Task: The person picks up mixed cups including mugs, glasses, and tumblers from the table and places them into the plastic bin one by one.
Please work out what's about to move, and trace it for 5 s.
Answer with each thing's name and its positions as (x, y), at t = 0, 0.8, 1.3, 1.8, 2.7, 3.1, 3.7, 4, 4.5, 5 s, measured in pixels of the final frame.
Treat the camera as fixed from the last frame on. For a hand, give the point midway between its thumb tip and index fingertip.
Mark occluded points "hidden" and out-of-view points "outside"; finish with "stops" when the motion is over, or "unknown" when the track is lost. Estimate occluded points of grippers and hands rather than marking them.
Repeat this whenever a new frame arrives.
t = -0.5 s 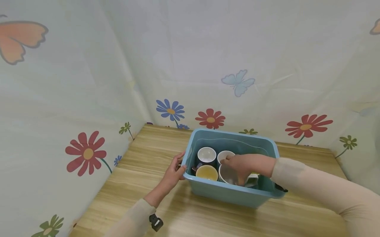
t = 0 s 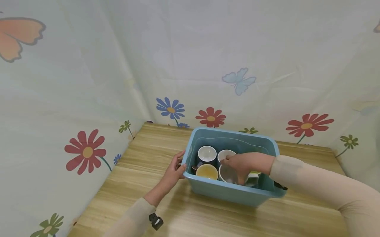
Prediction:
right hand: (224, 175) (223, 178) (223, 179) (223, 179) (223, 178) (223, 177) (220, 164) (221, 160) (224, 152) unknown

